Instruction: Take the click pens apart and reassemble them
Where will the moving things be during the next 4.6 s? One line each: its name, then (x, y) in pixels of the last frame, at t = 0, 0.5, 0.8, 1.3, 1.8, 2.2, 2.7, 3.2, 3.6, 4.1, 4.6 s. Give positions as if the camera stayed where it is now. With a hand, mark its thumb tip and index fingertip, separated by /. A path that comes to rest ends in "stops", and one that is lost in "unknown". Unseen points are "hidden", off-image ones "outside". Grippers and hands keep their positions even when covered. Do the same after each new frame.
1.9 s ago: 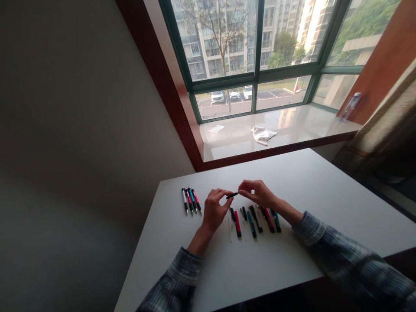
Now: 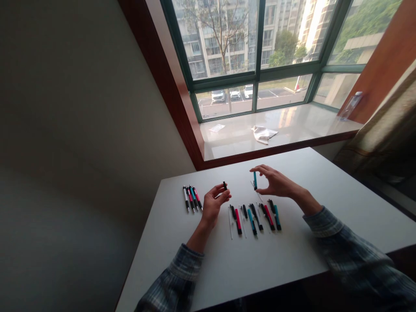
teal click pen barrel: (255, 180) (232, 196) (226, 192) (228, 194) (228, 192) (228, 192) (225, 192) (224, 192) (225, 193) (226, 194) (224, 191)
thin white ink refill: (259, 196) (259, 196) (259, 196) (259, 196) (259, 196) (259, 196) (255, 192) (249, 191) (243, 181) (235, 175) (220, 179)
right hand: (258, 191)/(249, 172) (240, 203)/(232, 178) (261, 192)/(260, 187) (254, 182)/(253, 180) (233, 188)/(232, 186) (234, 188)/(231, 186) (253, 187)/(257, 189) (253, 193)/(251, 191) (241, 182)/(243, 183) (234, 177)/(236, 176) (250, 179)/(253, 177)

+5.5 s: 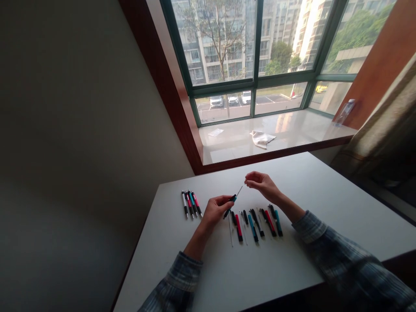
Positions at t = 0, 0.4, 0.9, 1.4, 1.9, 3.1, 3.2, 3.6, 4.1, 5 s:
teal click pen barrel: (230, 205) (231, 205) (231, 207) (220, 195) (219, 195) (226, 199) stops
black grip section of the teal pen: hidden hidden (235, 195) (244, 177) (244, 184) (235, 194) (236, 193) (236, 194) stops
thin white ink refill: (239, 191) (240, 191) (236, 189) (231, 187) (232, 189) hidden hidden hidden hidden hidden
left hand: (236, 202)/(236, 197) (236, 203)/(236, 197) (238, 204)/(239, 198) (224, 195)/(225, 190) (222, 195)/(226, 192) (230, 200)/(233, 196) (230, 199)/(233, 196) (230, 200)/(234, 197) stops
right hand: (246, 183)/(245, 179) (244, 187)/(243, 182) (236, 200)/(235, 197) (246, 179)/(239, 175) (243, 187)/(241, 184) (238, 192)/(237, 191) (239, 195)/(237, 189) (239, 192)/(239, 192) (239, 193)/(241, 195) (239, 195)/(244, 201)

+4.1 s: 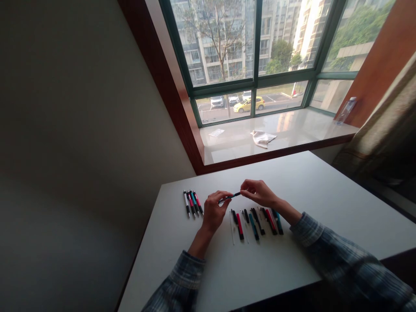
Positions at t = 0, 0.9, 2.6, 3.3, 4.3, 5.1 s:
teal click pen barrel: (227, 198) (227, 198) (196, 204) stops
black grip section of the teal pen: (237, 194) (237, 196) (206, 213) hidden hidden hidden
black grip section of the red pen: (235, 217) (235, 217) (235, 217) (230, 201) (221, 203) (224, 204)
left hand: (232, 199)/(235, 196) (233, 200)/(236, 197) (198, 188)/(203, 189) (223, 198)/(220, 190) (222, 205)/(222, 202) (226, 207)/(225, 205)
right hand: (240, 192)/(242, 194) (240, 194)/(245, 200) (236, 223)/(226, 206) (230, 213)/(223, 197) (229, 204)/(228, 199) (228, 205)/(228, 202)

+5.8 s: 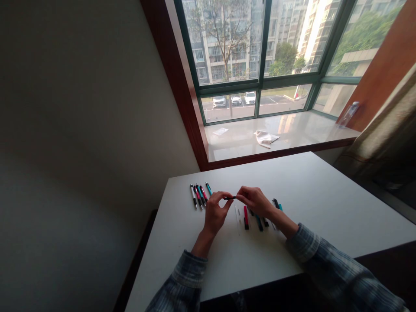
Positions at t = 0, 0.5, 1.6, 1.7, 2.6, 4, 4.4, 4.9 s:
red click pen barrel: (246, 218) (246, 218) (231, 202) (230, 200) (229, 205) (219, 197) (214, 196) (214, 196)
black grip section of the red pen: (229, 198) (225, 190) (223, 191) (221, 190) (229, 194) (214, 188) (207, 187) (208, 186)
thin white ink refill: (238, 219) (238, 219) (238, 219) (238, 219) (238, 219) (236, 218) (227, 231) (226, 234)
left hand: (234, 199)/(233, 197) (228, 193)/(226, 189) (229, 197)/(228, 193) (227, 195)/(226, 191) (233, 199)/(232, 194) (218, 191)/(215, 187) (211, 189)/(209, 187) (213, 189)/(211, 187)
right hand: (236, 196)/(239, 200) (243, 221)/(238, 195) (241, 218)/(235, 201) (242, 222)/(238, 213) (239, 194)/(240, 189) (235, 225)/(236, 223) (236, 226)/(226, 219) (232, 228)/(231, 232)

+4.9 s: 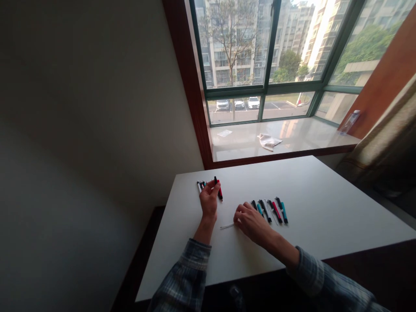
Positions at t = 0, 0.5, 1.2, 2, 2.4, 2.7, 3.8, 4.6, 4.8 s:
red click pen barrel: (220, 191) (231, 188) (231, 191) (231, 191) (233, 191) (233, 191) (227, 191) (229, 191) (231, 191)
black grip section of the red pen: (215, 180) (220, 182) (228, 185) (233, 189) (234, 190) (234, 190) (253, 178) (250, 182) (248, 183)
thin white ink refill: (229, 226) (243, 174) (231, 180) (238, 185) stops
small metal pen spring: (243, 207) (243, 207) (243, 207) (249, 176) (245, 179) (242, 183) hidden hidden hidden
left hand: (219, 183)/(217, 181) (235, 189)/(233, 186) (234, 188)/(230, 184) (235, 191)/(234, 189) stops
right hand: (236, 220)/(235, 224) (242, 176)/(242, 175) (243, 206)/(246, 206) (249, 177)/(250, 175) (245, 180)/(247, 178) (243, 184)/(244, 180) (257, 178)/(250, 177) (253, 183)/(251, 181) (252, 184)/(248, 181)

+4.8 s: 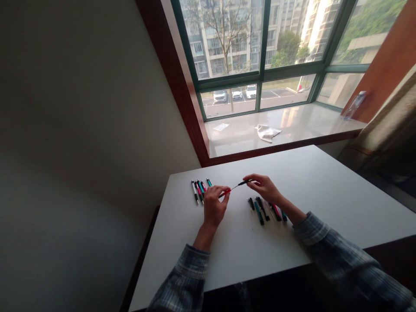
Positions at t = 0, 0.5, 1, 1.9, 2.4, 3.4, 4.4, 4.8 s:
red click pen barrel: (225, 192) (229, 193) (229, 193) (231, 194) (231, 194) (231, 194) (230, 192) (234, 193)
black grip section of the red pen: (243, 182) (239, 189) (239, 191) (241, 192) (239, 192) (240, 192) (239, 192) (225, 192)
left hand: (229, 192)/(232, 190) (233, 194)/(235, 192) (234, 194)/(235, 193) (235, 194)/(237, 193) (236, 195)/(237, 193) (236, 195)/(237, 194) (234, 193)/(236, 192) (209, 185)/(213, 182)
right hand: (247, 183)/(243, 180) (242, 190)/(242, 188) (242, 190)/(243, 189) (243, 193)/(243, 192) (243, 192)/(245, 193) (244, 191)/(245, 192) (246, 192)/(243, 192) (244, 197)/(243, 197)

